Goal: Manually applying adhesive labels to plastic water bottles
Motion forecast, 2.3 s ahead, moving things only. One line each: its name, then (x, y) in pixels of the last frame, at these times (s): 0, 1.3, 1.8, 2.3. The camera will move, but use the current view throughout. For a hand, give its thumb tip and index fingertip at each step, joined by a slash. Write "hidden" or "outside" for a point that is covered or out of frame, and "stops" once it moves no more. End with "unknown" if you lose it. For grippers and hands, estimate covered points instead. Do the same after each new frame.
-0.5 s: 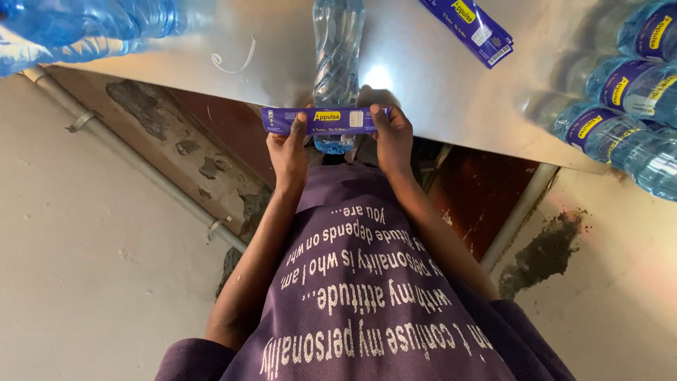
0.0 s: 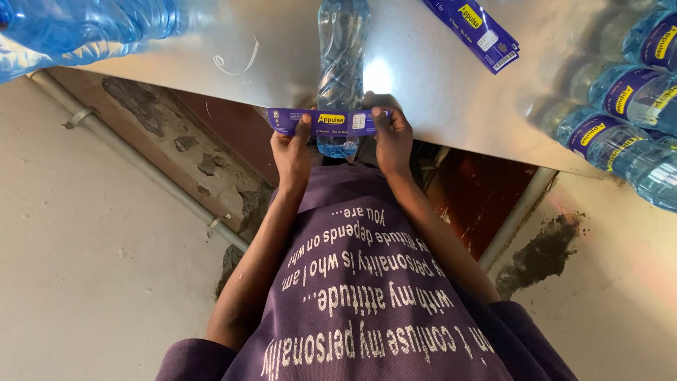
clear plastic water bottle with blue cap: (341, 70) (312, 85) (334, 100) (444, 128)
purple and yellow adhesive label: (331, 123) (301, 123) (320, 151) (365, 197)
left hand: (311, 114)/(311, 108) (288, 119)/(302, 118) (304, 145)/(308, 142) (355, 209)/(339, 157)
right hand: (371, 101)/(367, 107) (342, 101)/(343, 85) (345, 73)/(318, 64) (447, 163)/(423, 77)

